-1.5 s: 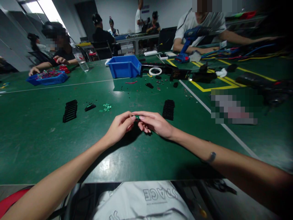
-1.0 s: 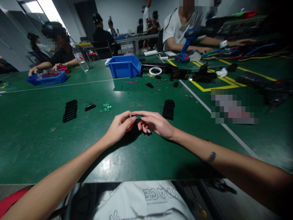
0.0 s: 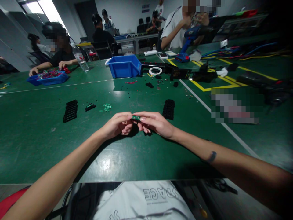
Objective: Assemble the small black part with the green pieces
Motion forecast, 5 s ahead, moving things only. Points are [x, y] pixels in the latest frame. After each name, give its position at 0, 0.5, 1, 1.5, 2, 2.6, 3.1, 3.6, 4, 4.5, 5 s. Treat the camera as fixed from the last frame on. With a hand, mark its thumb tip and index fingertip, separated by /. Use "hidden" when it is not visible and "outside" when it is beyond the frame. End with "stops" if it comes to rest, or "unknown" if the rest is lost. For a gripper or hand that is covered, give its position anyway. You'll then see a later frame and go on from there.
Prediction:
small black part with green pieces: [136, 118] [136, 119] [134, 112] [135, 113] [136, 113] [136, 113] [137, 115] [137, 115] [136, 115] [134, 117] [134, 118]
left hand: [133, 116]/[132, 122] [132, 117]/[134, 123] [131, 112]/[128, 116] [134, 114]/[133, 114] [134, 115]/[135, 115] [134, 116]/[136, 115] [137, 116]/[137, 118] [136, 115]/[138, 119] [134, 115]/[137, 116] [132, 112]/[134, 118] [133, 114]/[137, 115]
right hand: [140, 119]/[131, 117] [139, 120]/[132, 119] [141, 113]/[143, 113] [139, 114]/[142, 113] [139, 116]/[140, 113] [140, 116]/[140, 113] [139, 115]/[139, 116] [138, 116]/[139, 117] [140, 113]/[140, 116] [138, 115]/[139, 118] [137, 117]/[139, 119]

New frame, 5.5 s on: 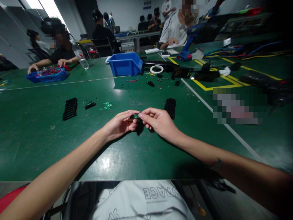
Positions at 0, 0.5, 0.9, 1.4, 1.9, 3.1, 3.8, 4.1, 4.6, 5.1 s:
left hand: [134, 113]/[140, 113] [135, 114]/[140, 114] [137, 115]/[141, 116] [137, 116]/[141, 116] [137, 116]/[141, 116] [140, 119]/[142, 114] stops

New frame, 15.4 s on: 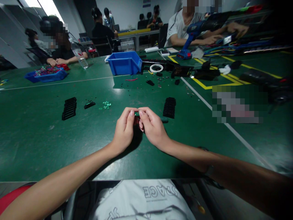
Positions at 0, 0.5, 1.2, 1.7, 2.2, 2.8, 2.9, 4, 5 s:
right hand: [140, 112]/[137, 116] [140, 111]/[136, 115] [140, 112]/[136, 115] [140, 112]/[136, 114] [139, 112]/[135, 114] [140, 111]/[136, 114] [141, 111]/[136, 114] [136, 117]/[131, 112] [135, 117]/[130, 111]

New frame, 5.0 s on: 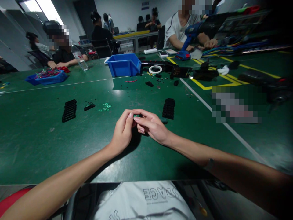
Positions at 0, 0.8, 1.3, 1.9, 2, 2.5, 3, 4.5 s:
right hand: [134, 119]/[130, 113] [139, 114]/[131, 112] stops

